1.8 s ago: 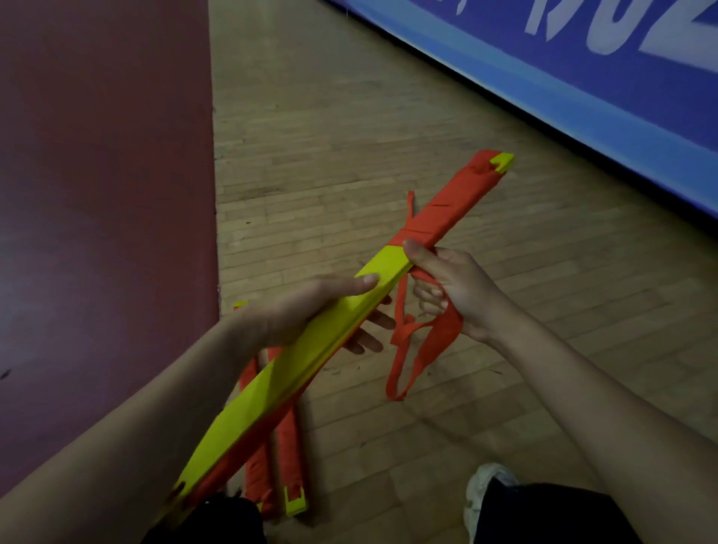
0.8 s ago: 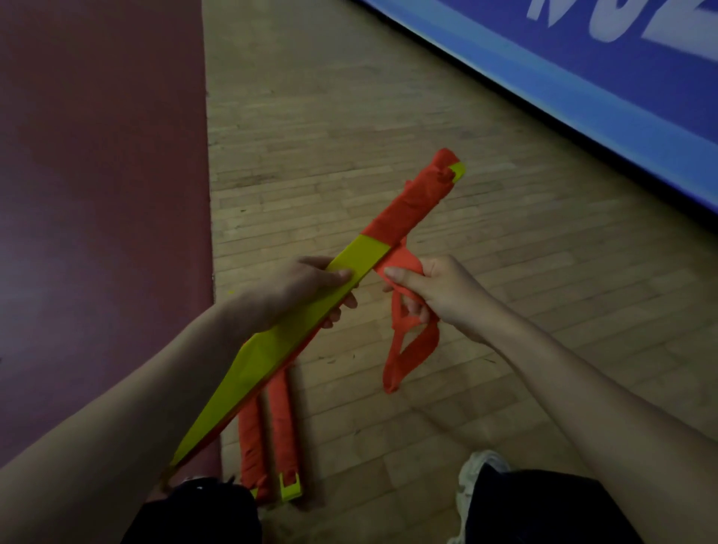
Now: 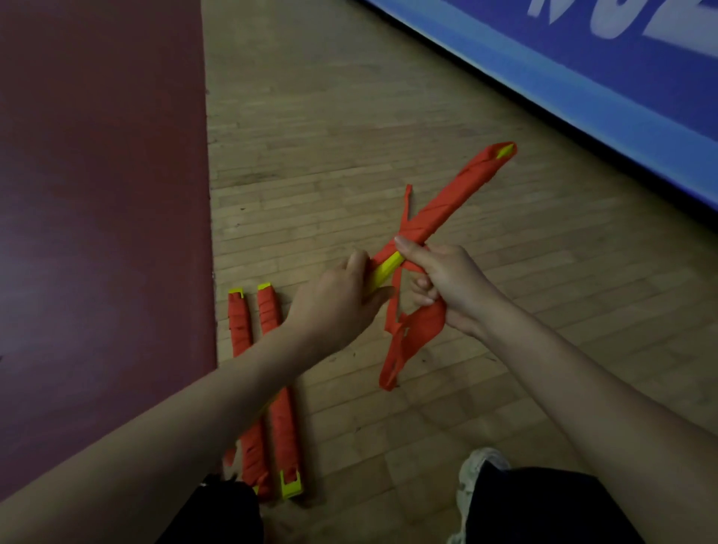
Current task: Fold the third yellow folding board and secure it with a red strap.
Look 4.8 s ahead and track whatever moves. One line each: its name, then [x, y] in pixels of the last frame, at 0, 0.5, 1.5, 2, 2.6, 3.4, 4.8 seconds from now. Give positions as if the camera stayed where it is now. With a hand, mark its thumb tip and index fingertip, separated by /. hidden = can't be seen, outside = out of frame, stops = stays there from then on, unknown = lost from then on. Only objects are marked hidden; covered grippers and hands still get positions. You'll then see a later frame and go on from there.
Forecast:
yellow folding board with red strap: [376, 269] [361, 270] [360, 266] [376, 264] [370, 260] [361, 264] [370, 240]
left hand: [395, 285]/[370, 266] [355, 247]/[383, 309] [363, 264]/[366, 290] [381, 282]/[362, 263] [366, 276]/[390, 310] [358, 244]/[375, 289] [353, 239]/[380, 288]
right hand: [393, 239]/[403, 261] [402, 227]/[404, 251] [374, 267]/[403, 293] [382, 243]/[397, 278] [405, 234]/[400, 249] [398, 256]/[398, 281] [404, 260]/[405, 264]

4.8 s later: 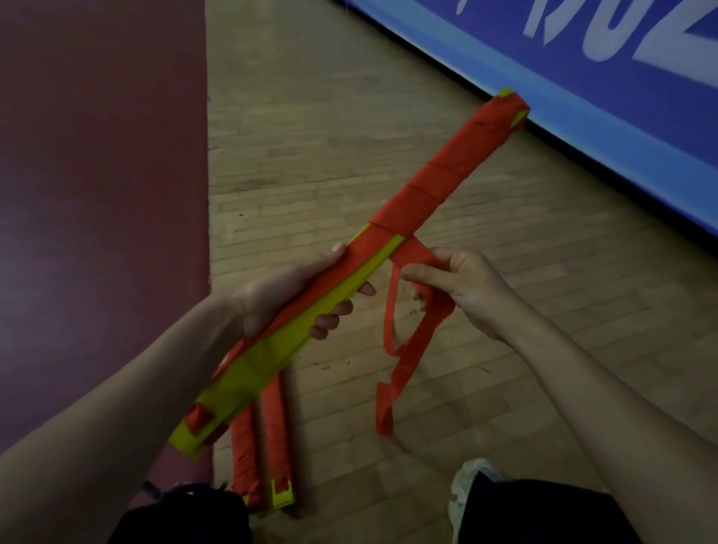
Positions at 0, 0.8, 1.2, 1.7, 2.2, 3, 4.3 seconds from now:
yellow folding board with red strap: [368, 251] [379, 265] [376, 251] [368, 260] [362, 266] [401, 257] [327, 265]
left hand: [351, 249]/[377, 298] [383, 278]/[363, 280] [372, 304]/[369, 302] [352, 279]/[367, 307] [359, 277]/[361, 299] [377, 274]/[380, 284] [318, 244]/[311, 243]
right hand: [401, 271]/[402, 275] [383, 254]/[391, 286] [382, 261]/[386, 274] [378, 280]/[387, 288] [372, 277]/[392, 298] [392, 259]/[389, 272] [366, 311]/[359, 259]

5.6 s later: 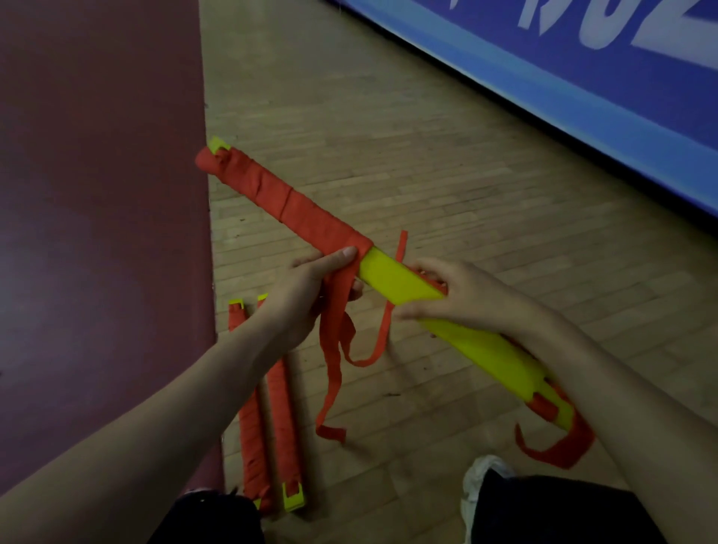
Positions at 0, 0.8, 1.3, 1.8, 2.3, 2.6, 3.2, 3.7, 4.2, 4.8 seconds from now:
yellow folding board with red strap: [376, 269] [375, 264] [375, 258] [379, 271] [381, 259] [374, 268] [342, 256] [362, 245] [370, 245] [349, 254]
left hand: [358, 252]/[359, 267] [365, 276]/[360, 277] [359, 263]/[370, 277] [374, 274]/[378, 274] [370, 280]/[371, 284] [371, 287]/[375, 284] [358, 269]/[356, 265] [367, 280]/[370, 285] [369, 288]/[366, 291] [361, 295]/[374, 253]
right hand: [393, 308]/[391, 275] [399, 292]/[396, 271] [397, 278]/[399, 311] [400, 284]/[401, 313] [401, 273]/[393, 300] [405, 282]/[389, 321] [370, 299]/[375, 280] [397, 280]/[404, 289] [392, 279]/[388, 288] [388, 280]/[381, 331]

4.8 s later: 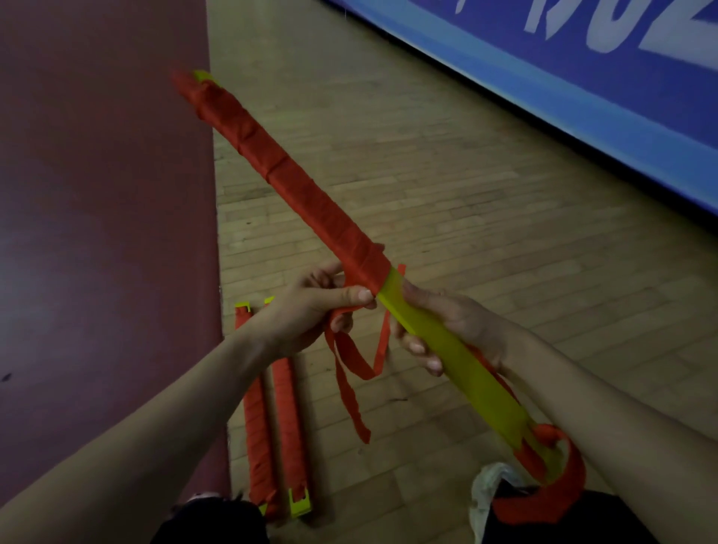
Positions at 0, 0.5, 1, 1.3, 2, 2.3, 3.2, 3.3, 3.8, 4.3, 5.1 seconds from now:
yellow folding board with red strap: [361, 258] [337, 239] [369, 239] [371, 240] [350, 247] [319, 240] [378, 225] [375, 223] [359, 222] [376, 233] [342, 233]
left hand: [373, 299]/[386, 258] [370, 270]/[358, 255] [378, 287]/[375, 291] [374, 284]/[374, 288] [385, 284]/[386, 265] [358, 263]/[356, 263] [370, 266]/[382, 276] [371, 269]/[381, 277] [372, 267]/[372, 270] [356, 254]/[364, 249] [360, 261]/[365, 266]
right hand: [400, 285]/[393, 336] [382, 291]/[389, 297] [400, 279]/[406, 304] [395, 271]/[393, 302] [389, 325]/[399, 335] [378, 305]/[385, 298] [391, 282]/[404, 286] [389, 284]/[400, 287] [378, 297]/[389, 296] [395, 301]/[402, 298] [379, 299]/[367, 329]

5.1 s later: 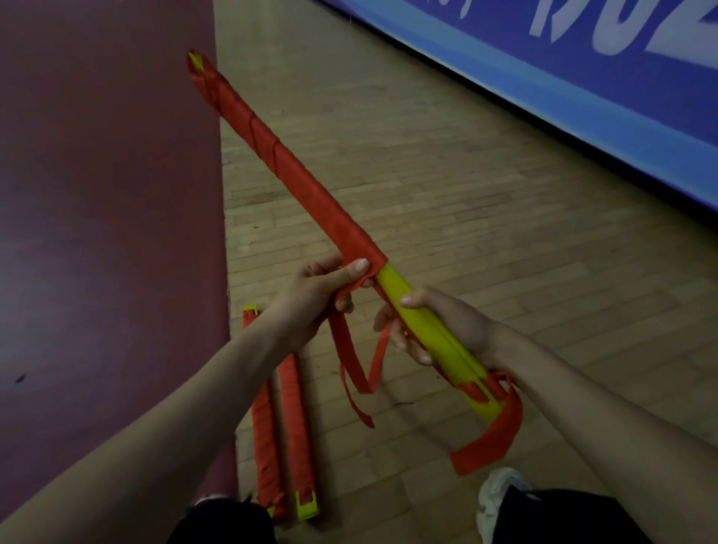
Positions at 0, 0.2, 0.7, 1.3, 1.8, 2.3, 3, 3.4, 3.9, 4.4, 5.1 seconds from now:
yellow folding board with red strap: [350, 238] [342, 239] [359, 227] [365, 222] [343, 228] [317, 222] [332, 217] [350, 227] [356, 231] [328, 223] [364, 200]
left hand: [368, 266]/[373, 271] [359, 261]/[363, 266] [366, 271]/[369, 273] [367, 268]/[374, 272] [380, 279]/[376, 253] [363, 256]/[338, 247] [368, 278]/[362, 279] [373, 292]/[369, 292] [375, 280]/[378, 277] [371, 277]/[370, 270] [366, 276]/[375, 281]
right hand: [387, 303]/[375, 332] [378, 305]/[388, 327] [391, 289]/[403, 316] [390, 316]/[406, 311] [389, 323]/[385, 341] [382, 303]/[390, 264] [396, 289]/[403, 285] [399, 294]/[399, 291] [387, 318]/[397, 309] [376, 320]/[377, 327] [398, 279]/[407, 306]

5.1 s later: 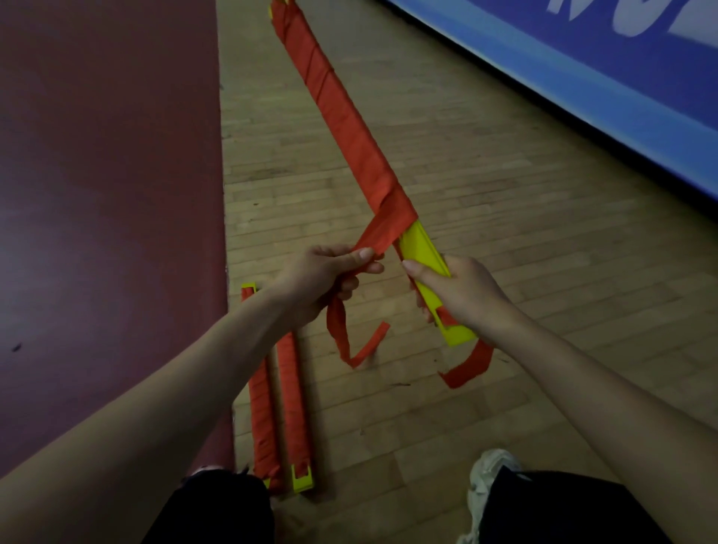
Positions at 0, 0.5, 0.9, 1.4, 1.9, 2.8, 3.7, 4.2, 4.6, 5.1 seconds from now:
yellow folding board with red strap: [372, 174] [378, 196] [355, 232] [372, 191] [369, 192] [323, 199] [327, 194] [347, 195] [325, 202] [297, 197]
left hand: [371, 254]/[380, 259] [380, 244]/[384, 244] [378, 249]/[371, 246] [364, 249]/[368, 251] [371, 255]/[373, 259] [361, 247]/[366, 247] [373, 255]/[371, 258] [373, 260]/[377, 266] [384, 262]/[388, 239] [381, 256]/[381, 254]
right hand: [404, 258]/[412, 286] [411, 272]/[422, 298] [405, 302]/[419, 315] [410, 272]/[418, 294] [413, 277]/[420, 301] [394, 280]/[377, 295] [399, 276]/[403, 294] [401, 271]/[398, 289] [405, 307]/[414, 308] [391, 285]/[390, 272]

